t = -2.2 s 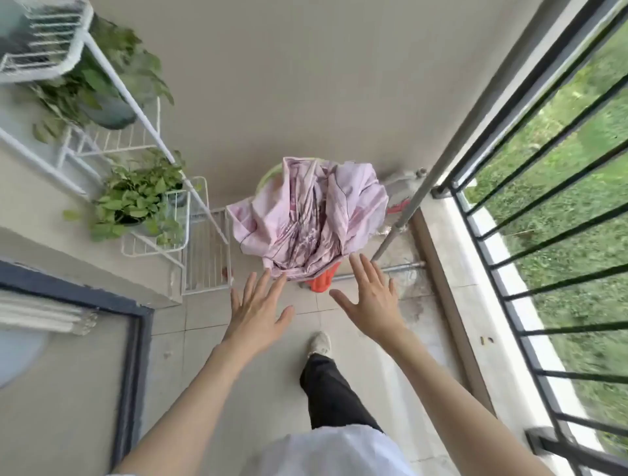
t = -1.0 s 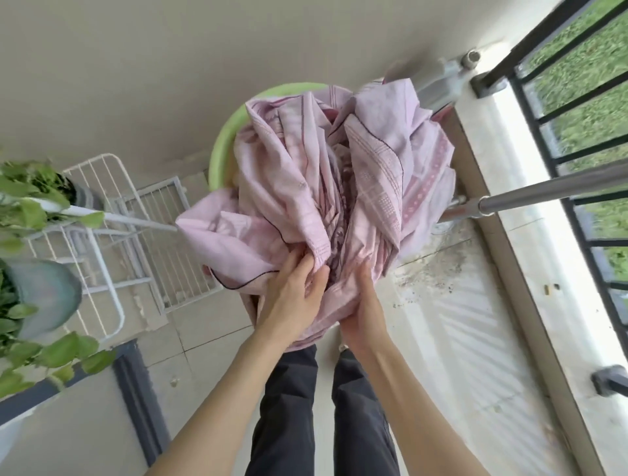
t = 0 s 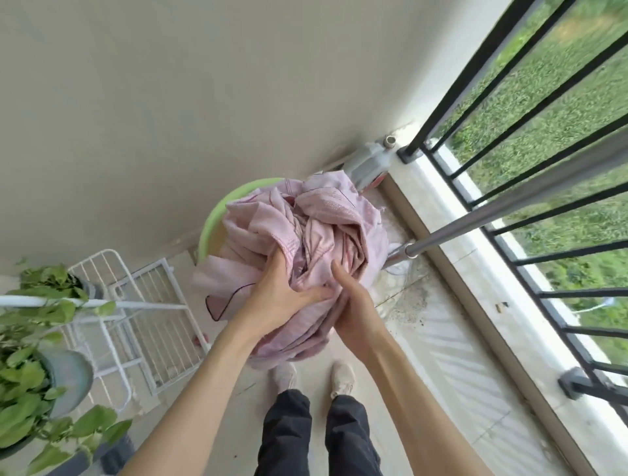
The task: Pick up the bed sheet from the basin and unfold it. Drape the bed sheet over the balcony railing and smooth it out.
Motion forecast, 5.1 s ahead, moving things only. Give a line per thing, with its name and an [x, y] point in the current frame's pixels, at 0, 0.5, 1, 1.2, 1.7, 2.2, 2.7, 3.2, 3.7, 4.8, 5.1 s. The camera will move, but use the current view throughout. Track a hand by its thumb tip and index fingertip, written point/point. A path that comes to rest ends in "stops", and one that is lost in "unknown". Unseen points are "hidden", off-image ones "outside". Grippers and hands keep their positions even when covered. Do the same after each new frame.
pink patterned bed sheet: [299, 255] [307, 141] hidden hidden hidden hidden hidden hidden hidden hidden hidden
right hand: [326, 263]/[304, 269] outside unknown

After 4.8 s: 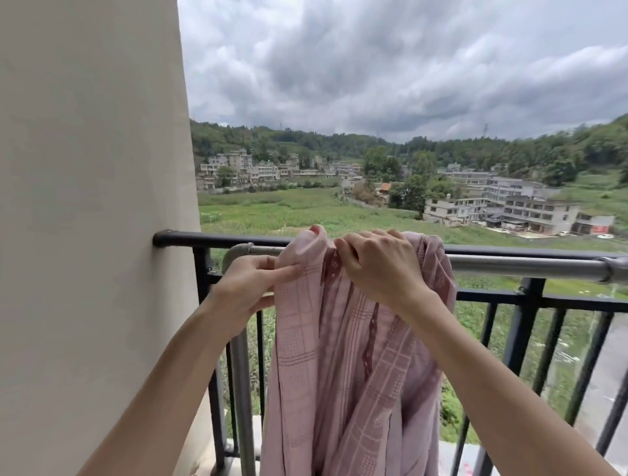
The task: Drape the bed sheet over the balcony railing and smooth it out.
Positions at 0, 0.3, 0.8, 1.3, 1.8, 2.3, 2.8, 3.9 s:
pink patterned bed sheet: [353, 358] [367, 353] [388, 345] [368, 340] [378, 347] [422, 364] [424, 365] [406, 355]
left hand: [304, 270]/[302, 270] [292, 223]/[289, 219] [279, 230]/[272, 214] [241, 231]/[227, 215] [308, 236]/[306, 227] [316, 244]/[310, 259] [313, 243]/[307, 259] [357, 241]/[353, 242]
right hand: [339, 239]/[344, 251] [416, 240]/[414, 253] [320, 237]/[320, 244] [275, 243]/[283, 240] [336, 239]/[334, 239] [486, 255]/[489, 271] [393, 247]/[404, 264] [406, 244]/[403, 231]

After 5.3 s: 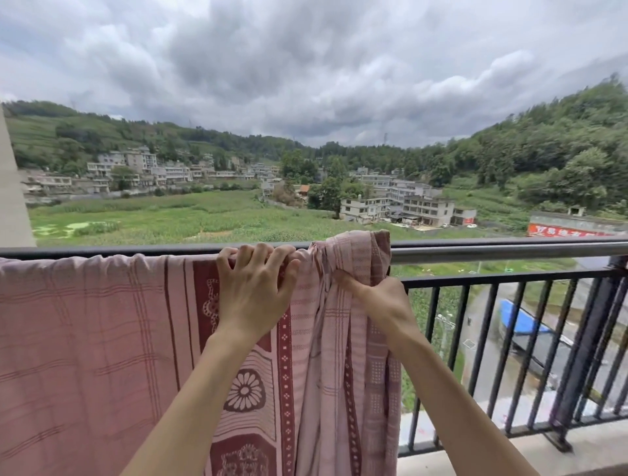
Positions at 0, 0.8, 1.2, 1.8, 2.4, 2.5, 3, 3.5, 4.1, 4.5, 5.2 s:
pink patterned bed sheet: [255, 373] [280, 361] [306, 359] [312, 359] [297, 355] [300, 359] [228, 362] [250, 365] [366, 372] [417, 364] [454, 348]
left hand: [296, 259]/[291, 253] [292, 255]/[288, 257] [288, 254]/[281, 259] [290, 254]/[283, 257] [253, 264]/[252, 248] [219, 263]/[220, 246] [53, 267]/[59, 260] [97, 269]/[102, 250] [410, 270]/[400, 249] [428, 265]/[403, 248] [421, 259]/[398, 250]
right hand: [332, 271]/[342, 275] [375, 229]/[371, 233] [476, 222]/[478, 223] [354, 254]/[360, 250] [333, 240]/[336, 240] [275, 252]/[282, 243] [168, 272]/[186, 262] [218, 273]/[228, 252] [441, 271]/[465, 242] [464, 270]/[463, 263] [576, 244]/[577, 243]

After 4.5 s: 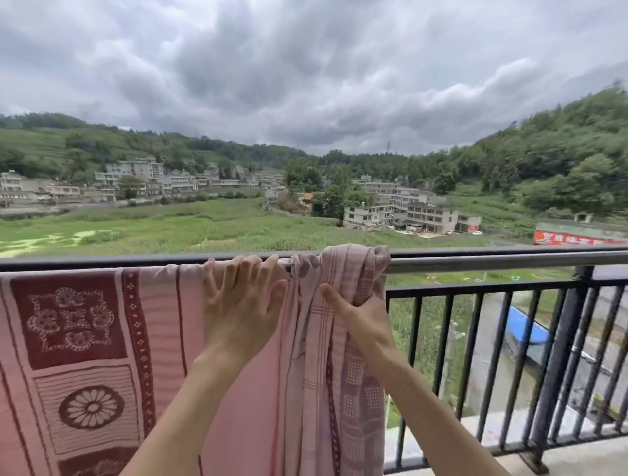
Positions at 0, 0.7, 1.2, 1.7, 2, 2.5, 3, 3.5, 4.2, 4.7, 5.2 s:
pink patterned bed sheet: [250, 393] [302, 373] [312, 375] [325, 365] [354, 357] [392, 355] [475, 356] [475, 359] [504, 348] [577, 352] [588, 345]
left hand: [280, 281]/[270, 263] [276, 275]/[265, 264] [278, 277]/[267, 266] [330, 278]/[327, 261] [346, 274]/[336, 259] [460, 272]/[440, 253] [457, 271]/[437, 258] [454, 269]/[431, 262] [557, 259]/[528, 237] [542, 259]/[504, 253] [543, 261]/[504, 254]
right hand: [318, 287]/[329, 279] [456, 258]/[452, 258] [473, 273]/[490, 280] [407, 277]/[406, 256] [468, 283]/[468, 271] [492, 275]/[479, 277] [592, 242]/[587, 244] [569, 258]/[542, 273] [579, 256]/[552, 268] [626, 240]/[615, 251] outside

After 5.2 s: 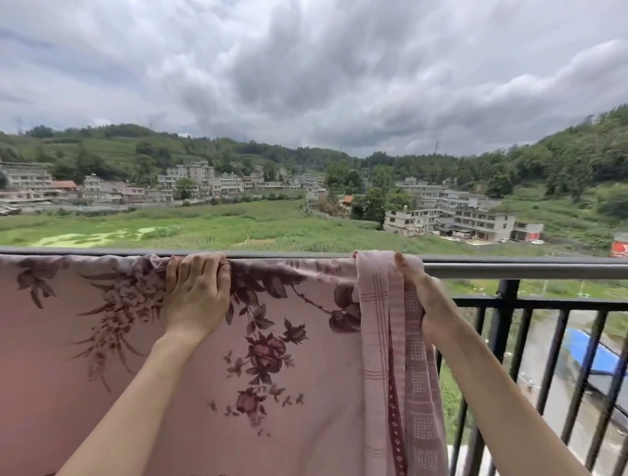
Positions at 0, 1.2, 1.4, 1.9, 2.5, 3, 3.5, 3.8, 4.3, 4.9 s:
pink patterned bed sheet: [235, 368] [348, 354] [365, 359] [376, 361] [397, 344] [484, 368] [515, 365] [507, 364] [534, 360] outside
left hand: [225, 267]/[219, 258] [329, 260]/[321, 257] [340, 261]/[321, 259] [343, 265]/[328, 259] [472, 275]/[462, 265] [474, 270]/[454, 267] [483, 269]/[452, 264] [482, 271]/[451, 262] [621, 280]/[589, 257] [624, 272]/[595, 258]
right hand: [390, 252]/[379, 275] [496, 222]/[500, 242] [527, 249]/[518, 267] [557, 260]/[541, 274] [527, 283]/[564, 259] [595, 263]/[594, 268] outside outside outside outside

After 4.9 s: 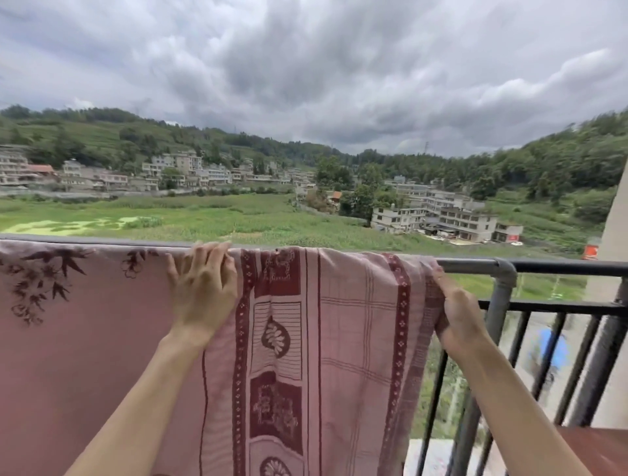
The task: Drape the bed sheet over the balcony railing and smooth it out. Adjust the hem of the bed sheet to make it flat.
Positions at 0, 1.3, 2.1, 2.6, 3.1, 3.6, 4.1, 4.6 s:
pink patterned bed sheet: [226, 363] [334, 378] [415, 346] [432, 330] [471, 334] [497, 379] [486, 387] [425, 414]
left hand: [230, 260]/[229, 245] [410, 308]/[422, 323] [496, 252]/[469, 256] [528, 209]/[521, 215] [536, 253]/[531, 252] [558, 320]/[551, 309] [551, 393]/[545, 379] outside
right hand: [425, 265]/[411, 268] [407, 294]/[403, 304] [469, 235]/[469, 242] [462, 228]/[459, 230] [488, 258]/[489, 262] [507, 291]/[497, 288] [525, 353]/[526, 357] outside

